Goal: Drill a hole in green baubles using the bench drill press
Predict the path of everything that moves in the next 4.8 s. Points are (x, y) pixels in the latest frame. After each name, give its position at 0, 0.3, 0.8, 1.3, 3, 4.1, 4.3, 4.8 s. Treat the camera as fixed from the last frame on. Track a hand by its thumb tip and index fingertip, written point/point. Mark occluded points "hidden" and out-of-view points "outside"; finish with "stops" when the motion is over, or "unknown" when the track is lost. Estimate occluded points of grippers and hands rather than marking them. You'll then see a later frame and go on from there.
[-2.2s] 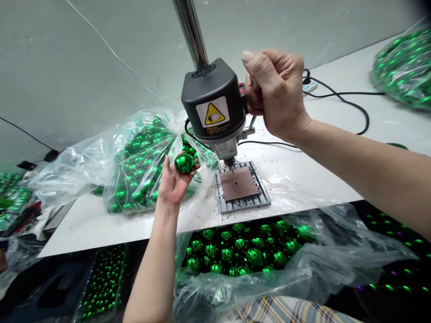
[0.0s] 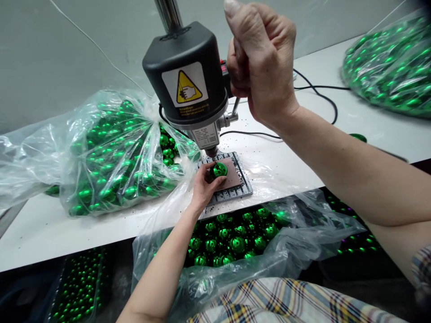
shiny green bauble: (219, 170) (219, 171) (219, 171) (219, 171) (236, 245) stops
shiny green bauble: hidden hidden hidden hidden (174, 148) (211, 169) (214, 170) (218, 169)
drill press feed lever: (238, 99) (236, 101) (230, 121) hidden (231, 98) (237, 99) stops
left hand: (226, 176)/(216, 165) (226, 176)/(216, 166) (227, 177)/(216, 165) (227, 177)/(216, 165) (185, 148)/(181, 143) (215, 166)/(210, 164) (216, 165)/(213, 165) (224, 172)/(218, 163)
right hand: (225, 0)/(247, 53) (227, 9)/(249, 56) (237, 85)/(257, 127) unknown

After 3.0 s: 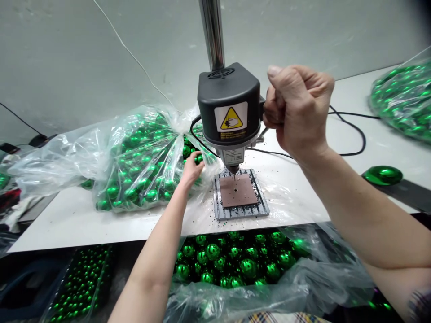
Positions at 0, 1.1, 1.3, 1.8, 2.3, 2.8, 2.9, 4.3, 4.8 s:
shiny green bauble: (198, 159) (230, 183) (231, 184) (235, 184) (236, 185) (236, 185) (237, 185) (248, 283) (248, 283)
drill press feed lever: (267, 127) (274, 129) (273, 127) (273, 127) (272, 138) (273, 146) (272, 148) (267, 121) (268, 121)
left hand: (206, 160)/(203, 155) (235, 180)/(228, 178) (235, 179)/(231, 178) (243, 187)/(236, 178) (244, 189)/(238, 178) (244, 190)/(238, 178) (244, 190)/(238, 178) (197, 175)/(199, 172) (190, 160)/(186, 152)
right hand: (271, 56)/(285, 107) (281, 53)/(286, 102) (268, 58)/(285, 101) (274, 60)/(291, 101) (280, 86)/(285, 134) (280, 146)/(292, 170) (276, 159)/(292, 178) (263, 70)/(279, 87) (263, 66)/(279, 87)

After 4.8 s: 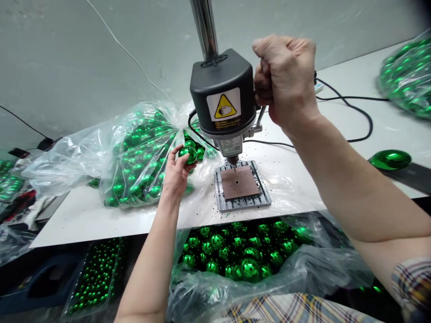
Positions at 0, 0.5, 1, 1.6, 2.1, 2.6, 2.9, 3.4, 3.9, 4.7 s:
shiny green bauble: (188, 155) (223, 181) (226, 187) (226, 175) (231, 177) (228, 174) (227, 176) (231, 173) (236, 177) (237, 177)
drill press feed lever: (263, 108) (264, 107) (265, 107) (265, 108) (265, 108) (266, 107) (266, 107) (266, 107) (265, 107) (268, 125)
left hand: (190, 154)/(185, 146) (210, 168)/(222, 167) (218, 180)/(227, 176) (233, 178)/(225, 167) (238, 184)/(232, 168) (235, 182)/(228, 168) (234, 181)/(228, 169) (237, 179)/(227, 167) (246, 184)/(235, 170) (245, 182)/(234, 170)
right hand: (256, 50)/(273, 71) (257, 47)/(273, 69) (258, 44)/(275, 69) (258, 42)/(273, 68) (258, 38)/(275, 66) (258, 35)/(274, 66) (258, 36)/(274, 66) (257, 35)/(273, 65) (257, 35)/(273, 66) (273, 75)/(284, 121)

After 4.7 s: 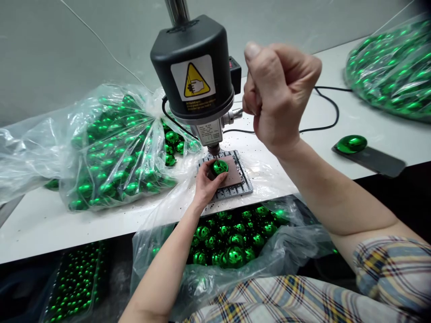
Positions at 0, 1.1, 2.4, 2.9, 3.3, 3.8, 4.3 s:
shiny green bauble: (220, 169) (219, 168) (245, 259) stops
shiny green bauble: hidden hidden (164, 148) (201, 169) (213, 165) (220, 170) (223, 170)
drill press feed lever: (245, 109) (244, 116) (240, 94) stops
left hand: (227, 173)/(216, 161) (227, 173)/(216, 162) (160, 145)/(158, 139) (202, 167)/(194, 160) (220, 170)/(208, 159) (227, 176)/(217, 163) (231, 178)/(220, 164)
right hand: (248, 45)/(261, 103) (244, 104)/(264, 136) (234, 25)/(251, 54) (233, 17)/(250, 50) (232, 13)/(254, 46) (234, 10)/(252, 46) (235, 11)/(252, 46)

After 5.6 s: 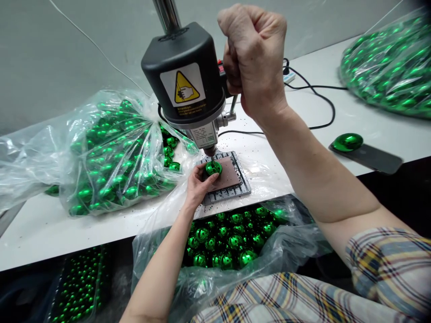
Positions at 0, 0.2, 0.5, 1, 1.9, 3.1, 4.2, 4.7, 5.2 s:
shiny green bauble: hidden hidden hidden hidden hidden (170, 146) (212, 167) (217, 170) (217, 170)
drill press feed lever: (235, 97) (235, 97) (234, 97) (235, 114) (237, 122) (230, 99) (233, 98) (233, 98) (232, 106)
left hand: (219, 174)/(210, 165) (225, 178)/(214, 164) (223, 176)/(214, 164) (224, 176)/(215, 164) (224, 176)/(215, 165) (168, 142)/(166, 137) (219, 173)/(208, 160) (222, 173)/(213, 165) (224, 176)/(213, 165)
right hand: (221, 13)/(241, 49) (220, 9)/(239, 50) (220, 10)/(238, 49) (237, 62)/(255, 111) (242, 116)/(260, 146) (206, 17)/(241, 66) outside/(241, 61) outside/(244, 59) (216, 1)/(249, 84)

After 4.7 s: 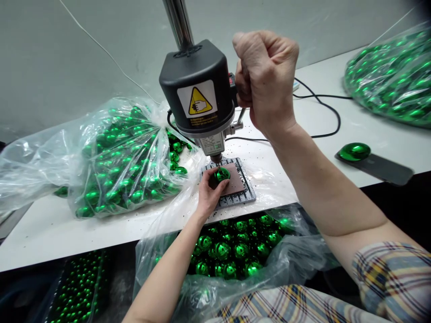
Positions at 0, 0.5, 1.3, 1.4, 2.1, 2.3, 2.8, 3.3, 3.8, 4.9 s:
shiny green bauble: (222, 176) (222, 176) (222, 175) (222, 176) (222, 176) (221, 179) (202, 196) (196, 201) (216, 178) (222, 177)
drill press feed lever: (243, 109) (243, 118) (246, 131) (246, 134) (246, 127) (243, 110) (242, 106) (243, 106) (241, 105) (242, 114)
left hand: (227, 180)/(219, 171) (229, 182)/(218, 171) (230, 182)/(219, 171) (230, 182)/(219, 171) (230, 182)/(219, 172) (228, 184)/(216, 174) (211, 204)/(193, 192) (207, 210)/(188, 201) (221, 182)/(213, 173) (230, 181)/(220, 171)
right hand: (223, 23)/(255, 75) (234, 29)/(259, 98) (252, 132)/(269, 156) (252, 138)/(269, 160) (252, 108)/(265, 144) (231, 41)/(246, 74) (234, 46)/(245, 62) (235, 45)/(248, 62) (234, 40)/(246, 63) (241, 45)/(253, 81)

